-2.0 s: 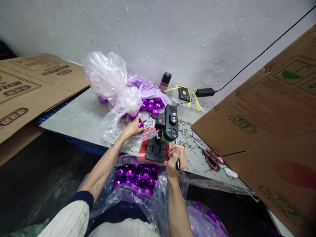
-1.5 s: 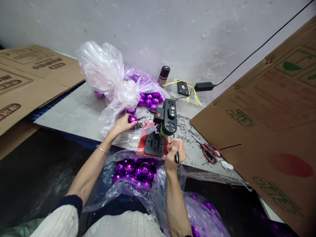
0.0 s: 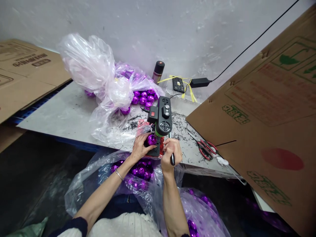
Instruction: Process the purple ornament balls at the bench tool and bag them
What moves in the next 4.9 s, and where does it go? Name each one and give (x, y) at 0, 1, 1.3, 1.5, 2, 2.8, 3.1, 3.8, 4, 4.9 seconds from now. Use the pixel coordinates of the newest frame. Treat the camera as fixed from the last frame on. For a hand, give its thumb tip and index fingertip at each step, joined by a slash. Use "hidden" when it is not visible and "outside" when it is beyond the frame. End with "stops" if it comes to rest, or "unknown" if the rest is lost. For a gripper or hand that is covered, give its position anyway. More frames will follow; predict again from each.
drill press lever with black grip: (172, 159) (169, 160) (169, 160) (169, 160) (167, 159) (171, 158) (171, 158) (179, 153) (179, 153) (176, 157)
purple ornament ball: (152, 140) (153, 139) (153, 140) (152, 140) (152, 141) (135, 175) hidden hidden hidden hidden
purple ornament ball: (125, 111) (125, 111) (125, 111) (125, 111) (125, 111) (126, 109) (131, 113) (145, 138) (150, 140) (153, 138)
left hand: (155, 145)/(152, 134) (157, 147)/(153, 135) (157, 147)/(153, 135) (157, 147)/(153, 135) (156, 145)/(153, 134) (131, 112)/(130, 107) (137, 116)/(131, 110) (148, 141)/(146, 131) (153, 146)/(149, 135) (154, 144)/(151, 133)
right hand: (171, 144)/(163, 149) (169, 149)/(161, 152) (169, 149)/(161, 153) (169, 149)/(161, 152) (168, 148)/(160, 152) (171, 144)/(163, 150) (171, 144)/(163, 150) (178, 135)/(168, 146) (178, 136)/(167, 146) (174, 141)/(165, 148)

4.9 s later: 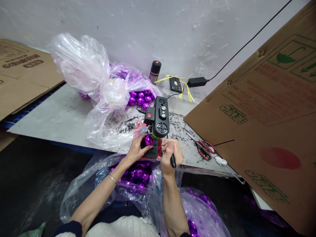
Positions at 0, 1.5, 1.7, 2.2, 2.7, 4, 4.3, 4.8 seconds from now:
drill press lever with black grip: (173, 161) (167, 163) (166, 165) (165, 164) (162, 163) (169, 163) stops
purple ornament ball: hidden hidden hidden hidden hidden hidden (133, 128) (141, 141)
right hand: (171, 144)/(162, 151) (167, 150)/(159, 154) (167, 152)/(158, 155) (167, 152)/(158, 155) (165, 152)/(157, 156) (168, 148)/(159, 155) stops

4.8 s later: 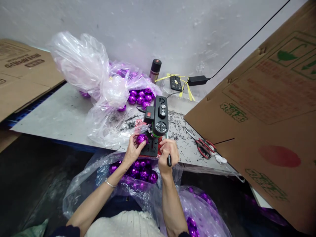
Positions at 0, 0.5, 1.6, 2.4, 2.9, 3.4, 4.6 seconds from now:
purple ornament ball: (142, 140) (150, 141) (150, 142) (148, 146) hidden hidden hidden
purple ornament ball: (146, 105) (146, 105) (146, 105) (146, 105) (147, 105) (132, 105) (147, 140)
left hand: (145, 141)/(140, 135) (152, 144)/(149, 134) (153, 145)/(150, 136) (150, 153)/(147, 140) (148, 104)/(147, 103) (129, 103)/(132, 105) (149, 144)/(146, 135)

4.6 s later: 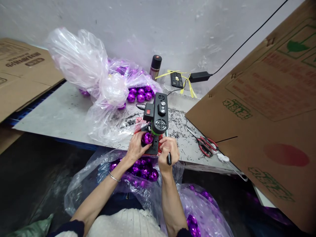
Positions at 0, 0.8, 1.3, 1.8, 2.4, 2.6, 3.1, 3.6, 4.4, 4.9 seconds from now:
drill press lever with black grip: (169, 158) (168, 159) (166, 160) (165, 160) (165, 160) (160, 158) (169, 158) (166, 159) (175, 153) (173, 155)
purple ornament ball: (147, 138) (150, 138) (150, 138) (150, 139) (150, 138) (149, 139) (142, 157) hidden hidden hidden
purple ornament ball: (121, 105) (121, 105) (121, 105) (121, 105) (121, 105) (121, 105) (121, 105) (119, 107) (134, 136) (140, 137)
left hand: (150, 142)/(146, 133) (153, 143)/(149, 133) (153, 143)/(149, 134) (153, 143)/(149, 134) (153, 143)/(150, 133) (153, 143)/(150, 133) (147, 157)/(144, 140) (125, 104)/(125, 100) (132, 132)/(136, 134) (140, 134)/(141, 130)
right hand: (167, 143)/(159, 149) (166, 145)/(158, 150) (165, 148)/(157, 151) (164, 148)/(157, 151) (165, 148)/(157, 151) (162, 149)/(156, 151) (169, 142)/(160, 149) (167, 144)/(159, 151) (172, 135)/(164, 147) (170, 138)/(161, 148)

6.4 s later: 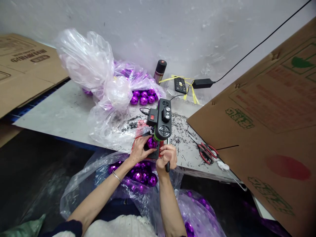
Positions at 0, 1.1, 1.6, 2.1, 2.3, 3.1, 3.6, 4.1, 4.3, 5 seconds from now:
drill press lever with black grip: (167, 166) (171, 163) (170, 165) (170, 166) (173, 165) (175, 163) (167, 166) (167, 166) (167, 166) (177, 163)
purple ornament ball: (152, 142) (151, 144) (134, 162) hidden hidden hidden hidden hidden hidden hidden
purple ornament ball: (134, 100) (134, 100) (134, 100) (133, 110) (133, 114) (151, 143) (151, 143) (152, 142) (152, 142) (149, 148)
left hand: (155, 148)/(152, 136) (155, 147)/(153, 136) (138, 115)/(137, 110) unknown
right hand: (167, 153)/(159, 155) (172, 150)/(162, 154) (170, 150)/(161, 156) (168, 150)/(160, 156) (172, 147)/(162, 155) (172, 145)/(164, 153) (168, 152)/(159, 155) (168, 154)/(159, 156) (167, 154)/(159, 156) (174, 145)/(164, 153)

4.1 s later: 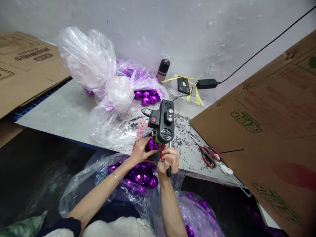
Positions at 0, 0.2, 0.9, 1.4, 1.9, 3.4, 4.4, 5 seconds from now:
drill press lever with black grip: (169, 170) (168, 171) (180, 169) (173, 171) (176, 170) (169, 170) (163, 167) (172, 170)
purple ornament ball: (153, 144) (153, 144) (150, 151) (141, 157) hidden hidden hidden hidden
purple ornament ball: (146, 101) (146, 101) (146, 101) (146, 100) (133, 121) (153, 145) (152, 145) (141, 163)
left hand: (155, 150)/(153, 138) (156, 149)/(153, 138) (153, 159)/(152, 142) (148, 105)/(146, 96) (134, 118)/(135, 115) (154, 150)/(151, 139) (155, 149)/(152, 139) (143, 147)/(144, 134)
right hand: (169, 158)/(160, 160) (169, 158)/(160, 159) (176, 150)/(165, 157) (173, 154)/(163, 160) (176, 151)/(165, 158) (170, 156)/(161, 159) (167, 158)/(159, 159) (174, 154)/(163, 160)

